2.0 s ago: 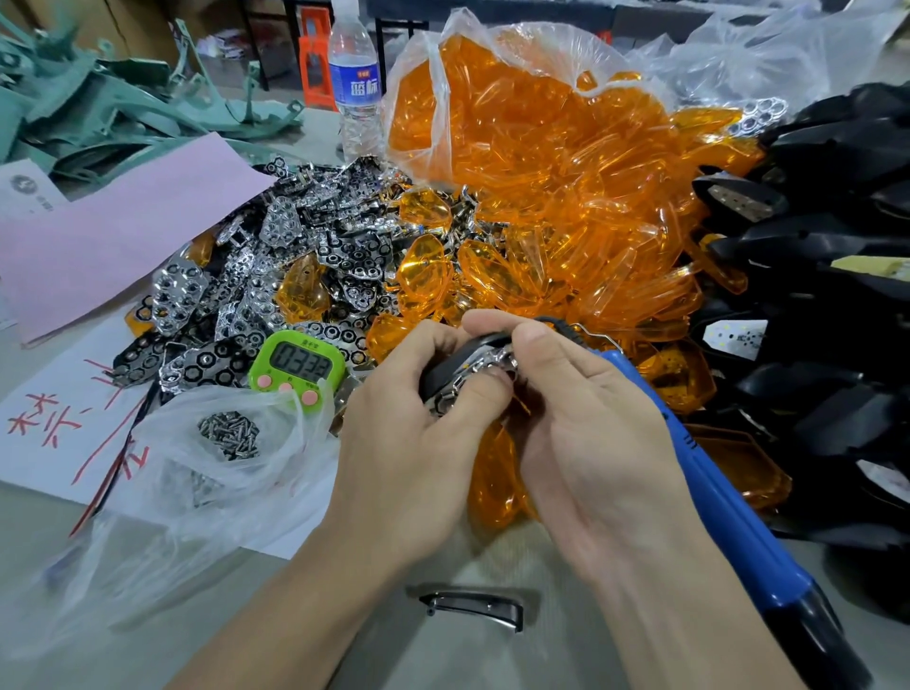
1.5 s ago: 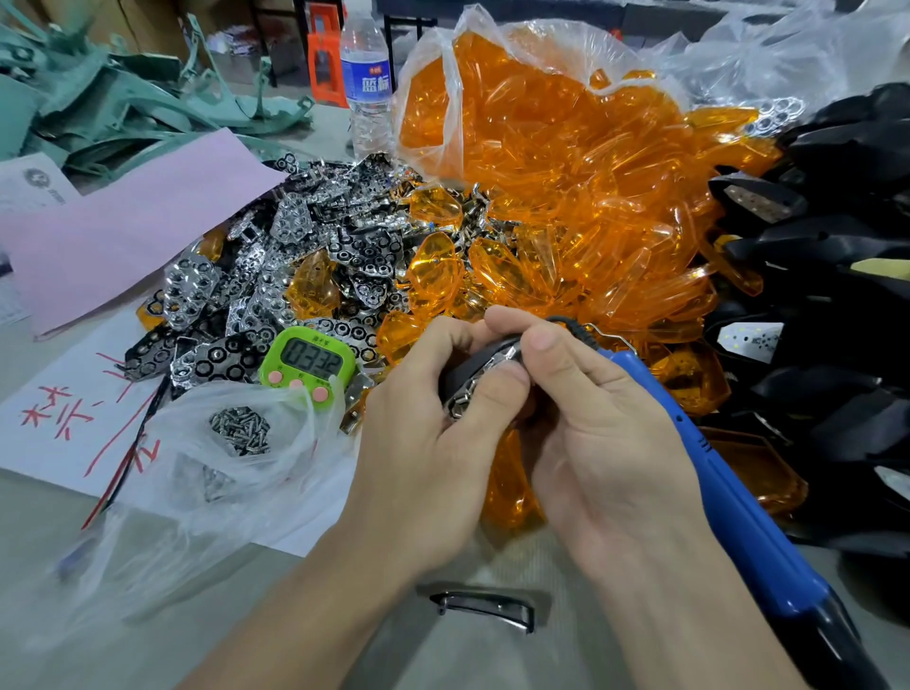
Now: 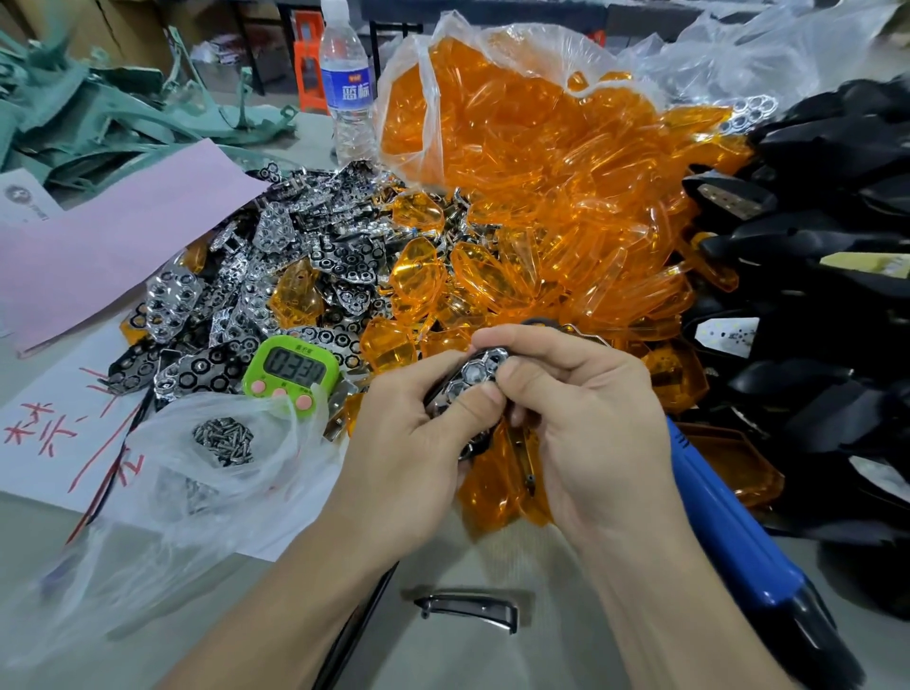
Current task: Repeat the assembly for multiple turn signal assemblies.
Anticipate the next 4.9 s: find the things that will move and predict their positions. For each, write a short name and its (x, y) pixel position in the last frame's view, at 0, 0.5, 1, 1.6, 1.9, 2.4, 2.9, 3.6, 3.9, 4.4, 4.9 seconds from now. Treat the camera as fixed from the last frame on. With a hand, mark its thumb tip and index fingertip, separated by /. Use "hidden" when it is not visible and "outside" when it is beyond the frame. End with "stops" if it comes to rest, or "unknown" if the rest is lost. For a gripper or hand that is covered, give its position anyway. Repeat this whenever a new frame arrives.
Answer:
black turn signal housing with LED board and cable: (458, 387) (488, 385) (503, 376) (500, 394) (484, 412) (472, 406) (441, 372) (471, 365) (470, 380) (477, 387) (465, 395)
chrome reflector insert: (468, 383) (505, 387) (516, 379) (507, 386) (490, 401) (481, 382) (435, 358) (451, 383) (456, 396) (465, 383) (454, 392)
left hand: (502, 374)/(505, 409) (534, 420)/(538, 394) (530, 400)/(536, 430) (527, 393)/(544, 426) (528, 411)/(508, 434) (504, 379)/(518, 402) (446, 335)/(465, 336) (442, 359)/(452, 330) (445, 358)/(447, 342) (439, 351)/(469, 339) (430, 342)/(455, 330)
right hand: (495, 367)/(472, 343) (529, 335)/(519, 330) (545, 343)/(531, 333) (536, 340)/(510, 348) (518, 355)/(495, 357) (500, 365)/(468, 330) (483, 368)/(492, 306) (477, 369)/(442, 350) (482, 367)/(452, 379) (474, 375)/(456, 369) (464, 382)/(450, 379)

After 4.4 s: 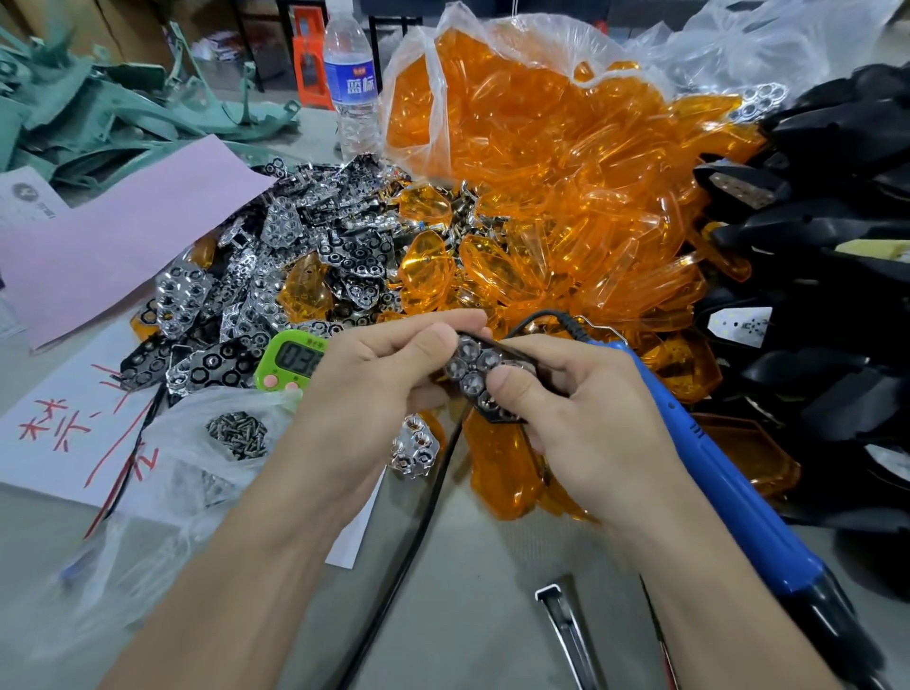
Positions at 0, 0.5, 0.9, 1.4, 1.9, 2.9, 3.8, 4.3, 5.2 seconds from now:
black turn signal housing with LED board and cable: (492, 378) (481, 386) (493, 389) (489, 387) (406, 350) (458, 361) (479, 341) (476, 347) (482, 371)
chrome reflector insert: (481, 374) (469, 383) (489, 380) (482, 370) (400, 339) (452, 347) (398, 315) hidden hidden
left hand: (454, 342)/(484, 330) (445, 333)/(470, 322) (460, 345)/(479, 337) (484, 356)/(503, 341) (393, 310)/(412, 279) (428, 334)/(445, 262) (376, 295)/(358, 265) (413, 344)/(447, 301) (456, 339)/(473, 305)
right hand: (489, 367)/(471, 360) (480, 373)/(464, 371) (478, 392)/(464, 375) (475, 376)/(462, 382) (462, 506)/(443, 471) (430, 416)/(427, 424) (452, 409)/(442, 372) (451, 411)/(439, 365) (472, 375)/(445, 375)

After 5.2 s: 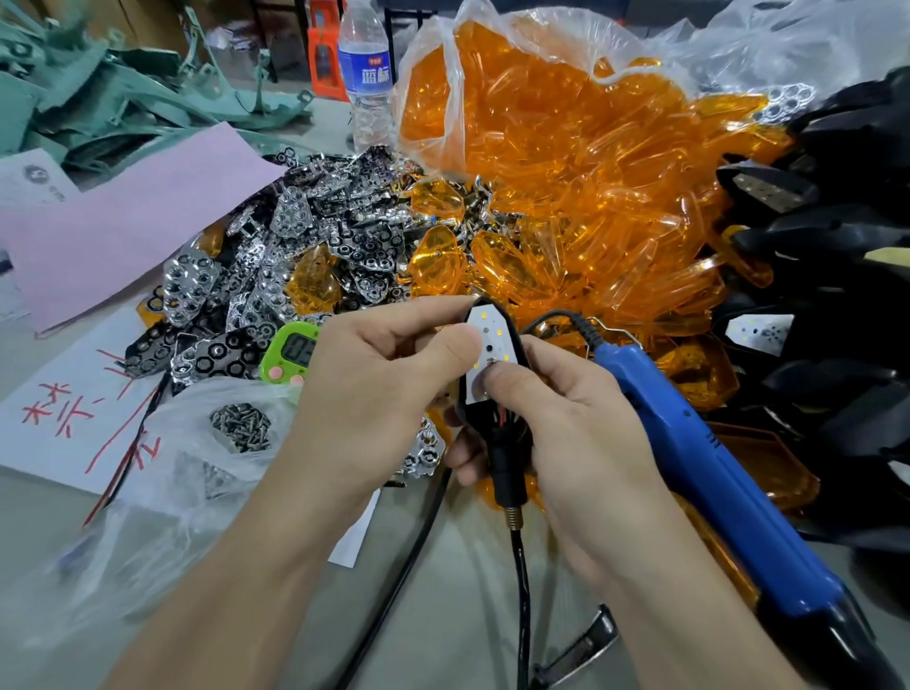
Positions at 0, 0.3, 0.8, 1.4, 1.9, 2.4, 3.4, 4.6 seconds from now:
black turn signal housing with LED board and cable: (492, 370) (485, 378) (483, 388) (482, 391) (482, 391) (485, 390) (497, 375) (473, 356)
left hand: (465, 337)/(484, 302) (467, 340)/(492, 330) (468, 350)/(480, 371) (459, 355)/(492, 364) (452, 356)/(488, 363) (465, 355)/(503, 355) (483, 334)/(500, 310) (444, 313)/(471, 300)
right hand: (481, 374)/(454, 374) (483, 363)/(446, 381) (480, 366)/(466, 409) (483, 395)/(438, 406) (482, 392)/(448, 410) (486, 395)/(450, 410) (495, 374)/(452, 377) (475, 352)/(446, 373)

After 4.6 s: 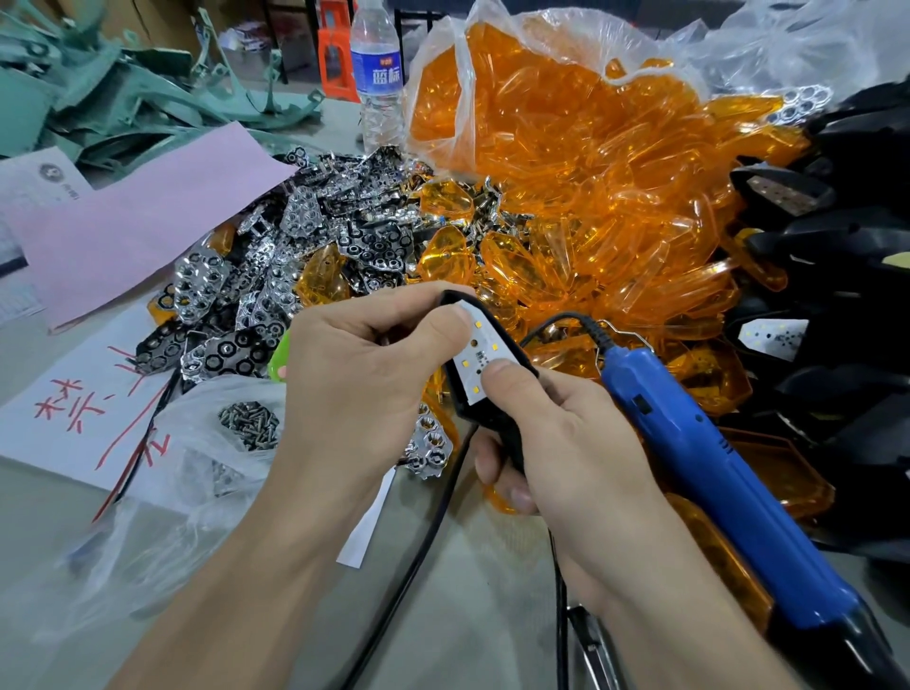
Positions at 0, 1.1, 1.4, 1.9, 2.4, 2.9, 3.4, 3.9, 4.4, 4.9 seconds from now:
black turn signal housing with LED board and cable: (483, 359) (494, 356) (505, 355) (512, 351) (508, 349) (518, 350) (503, 364) (492, 363) (489, 357) (507, 353)
chrome reflector insert: hidden (387, 443) (400, 427) (419, 379) (448, 370) (452, 377) (465, 370) (469, 363) (478, 357) (499, 339)
left hand: (455, 315)/(482, 302) (400, 289)/(443, 270) (402, 425)/(439, 316) (438, 374)/(415, 334) (448, 341)/(439, 314) (450, 345)/(445, 319) (482, 355)/(464, 303) (476, 323)/(461, 277) (469, 313)/(466, 256) (505, 366)/(498, 269)
right hand: (485, 354)/(457, 376) (492, 357)/(471, 397) (503, 355)/(479, 382) (508, 342)/(483, 363) (501, 347)/(477, 380) (511, 347)/(480, 387) (510, 355)/(473, 404) (480, 358)/(454, 402) (500, 344)/(464, 390) (495, 377)/(468, 352)

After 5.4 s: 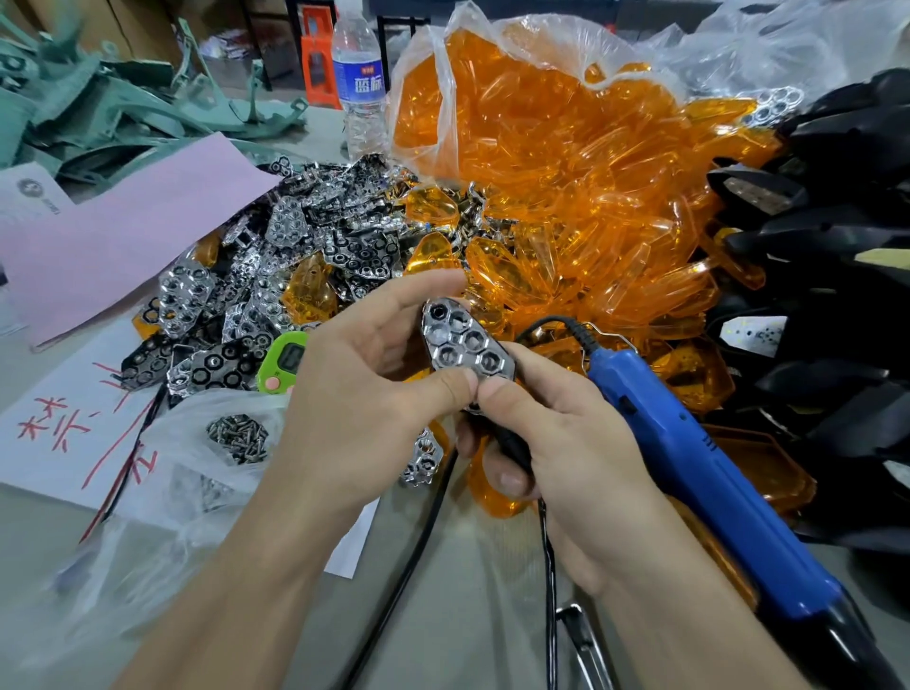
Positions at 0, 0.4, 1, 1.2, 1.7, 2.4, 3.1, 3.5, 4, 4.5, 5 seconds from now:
black turn signal housing with LED board and cable: (475, 366) (471, 369) (428, 358) (383, 339) (411, 349) (461, 371) (475, 337) (488, 333) (487, 335) (467, 337) (459, 332)
chrome reflector insert: (466, 351) (462, 356) (423, 345) (377, 327) (409, 338) (454, 360) (451, 334) (462, 324) (457, 338) (442, 335) (426, 331)
left hand: (477, 376)/(468, 276) (473, 362)/(482, 330) (411, 316)/(438, 299) (363, 294)/(389, 272) (395, 312)/(418, 282) (433, 341)/(443, 284) (498, 364)/(467, 277) (500, 376)/(444, 278) (435, 304)/(449, 293) (412, 313)/(430, 312) (401, 299)/(411, 301)
right hand: (476, 380)/(446, 375) (467, 377)/(450, 382) (447, 427)/(437, 400) (445, 501)/(406, 435) (433, 426)/(435, 462) (463, 391)/(449, 434) (487, 384)/(461, 348) (513, 380)/(513, 323) (519, 376)/(524, 317) (511, 376)/(523, 313) (500, 379)/(511, 316)

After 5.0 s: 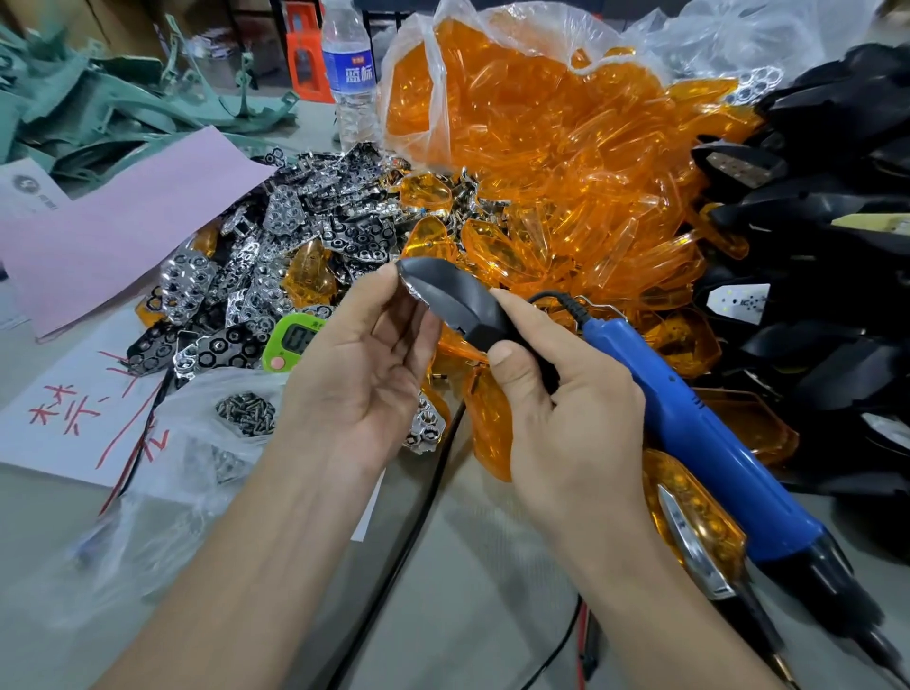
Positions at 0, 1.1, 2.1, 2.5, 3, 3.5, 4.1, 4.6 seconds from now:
black turn signal housing with LED board and cable: (458, 302) (472, 299) (470, 312) (464, 319) (494, 295) (526, 269) (446, 307) (469, 328)
chrome reflector insert: (427, 302) (436, 303) (425, 300) (430, 328) (428, 325) (427, 323) hidden hidden
left hand: (401, 271)/(411, 273) (446, 313)/(429, 242) (445, 327)/(428, 265) (449, 340)/(461, 302) (444, 331)/(470, 319) (449, 325)/(469, 313) (429, 285)/(460, 252) (452, 295)/(489, 286)
right hand: (499, 345)/(507, 286) (515, 336)/(508, 289) (499, 349)/(506, 291) (499, 348)/(508, 288) unknown

